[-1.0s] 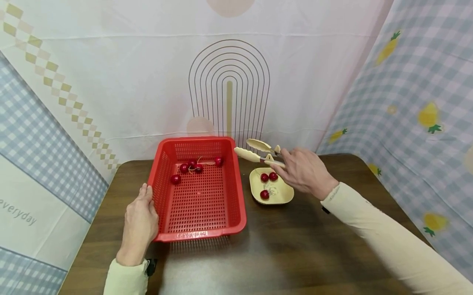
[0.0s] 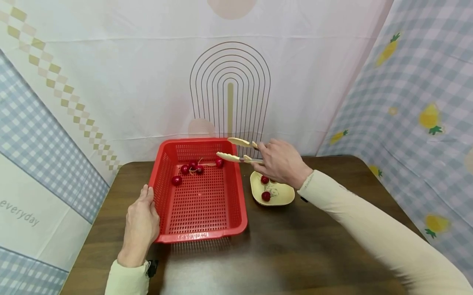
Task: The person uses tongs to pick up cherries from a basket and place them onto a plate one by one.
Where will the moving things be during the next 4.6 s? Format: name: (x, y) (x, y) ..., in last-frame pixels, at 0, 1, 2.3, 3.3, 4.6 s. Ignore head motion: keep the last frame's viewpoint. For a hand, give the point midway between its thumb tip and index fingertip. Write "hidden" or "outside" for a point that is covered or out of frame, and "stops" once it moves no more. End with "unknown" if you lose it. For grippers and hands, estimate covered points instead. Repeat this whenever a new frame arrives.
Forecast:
cream-tipped metal tongs: (246, 152) (233, 157) (224, 163) (229, 160) (249, 160)
red cherry with long stem: (220, 163) (220, 163) (219, 162) (219, 159) (229, 154)
right hand: (259, 158) (244, 160) (234, 162) (241, 163) (264, 167)

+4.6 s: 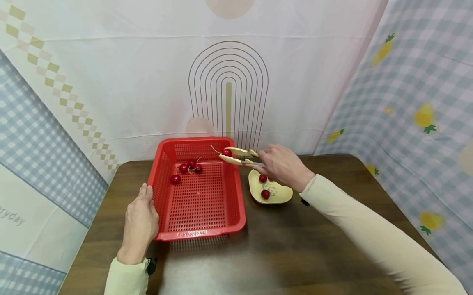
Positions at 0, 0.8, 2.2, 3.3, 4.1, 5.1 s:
cream-tipped metal tongs: (248, 158) (267, 165) (276, 184) (274, 165) (259, 158) (232, 158)
red cherry with long stem: (227, 152) (245, 157) (256, 180) stops
right hand: (262, 165) (283, 175) (291, 193) (290, 175) (275, 167) (244, 166)

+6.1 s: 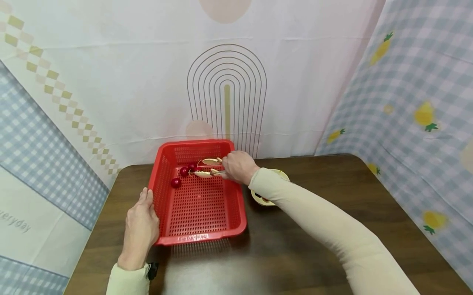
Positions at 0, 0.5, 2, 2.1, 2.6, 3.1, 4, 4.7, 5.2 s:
cream-tipped metal tongs: (216, 167) (212, 168) (229, 167) (231, 167) (241, 171) (252, 175) (274, 190) (277, 193) (273, 182)
red cherry: (199, 170) (198, 169) (209, 166) (210, 166) (216, 167) (228, 168) (250, 179) (259, 194) (260, 195)
right hand: (228, 172) (225, 173) (242, 173) (244, 174) (255, 179) (270, 185) (292, 201) (296, 204) (292, 194)

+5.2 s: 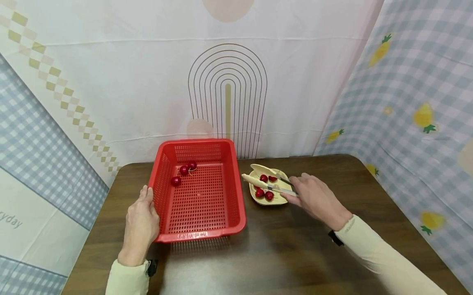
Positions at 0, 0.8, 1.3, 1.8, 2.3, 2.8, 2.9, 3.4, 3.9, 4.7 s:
cream-tipped metal tongs: (273, 181) (250, 170) (237, 166) (224, 168) (212, 170) (205, 172) (203, 173) (197, 175) stops
right hand: (291, 192) (267, 179) (252, 174) (238, 173) (227, 174) (219, 176) (217, 177) (210, 179) stops

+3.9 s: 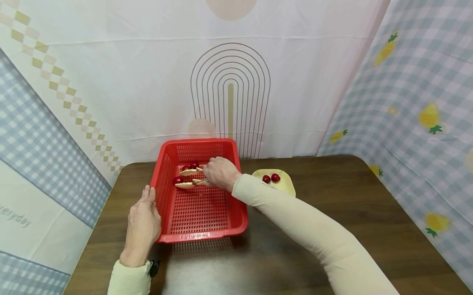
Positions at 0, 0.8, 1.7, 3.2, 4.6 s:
cream-tipped metal tongs: (197, 176) (199, 176) (211, 174) (248, 178) (290, 193)
red cherry: (178, 180) (181, 178) (190, 175) (221, 172) (266, 180)
right hand: (210, 180) (213, 179) (227, 178) (265, 184) (305, 202)

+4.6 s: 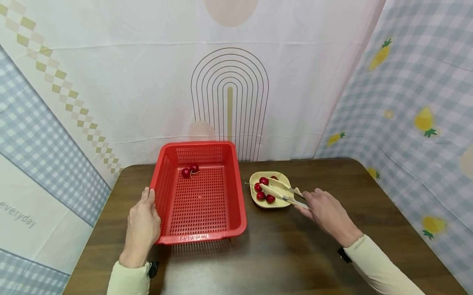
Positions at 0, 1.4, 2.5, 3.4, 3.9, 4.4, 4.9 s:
cream-tipped metal tongs: (288, 195) (280, 180) (251, 166) (233, 163) (224, 162) (218, 163) (210, 165)
red cherry: (264, 182) (275, 192) (275, 192) (275, 192) hidden hidden hidden
right hand: (303, 204) (296, 190) (266, 174) (243, 167) (234, 165) (229, 163) (224, 163)

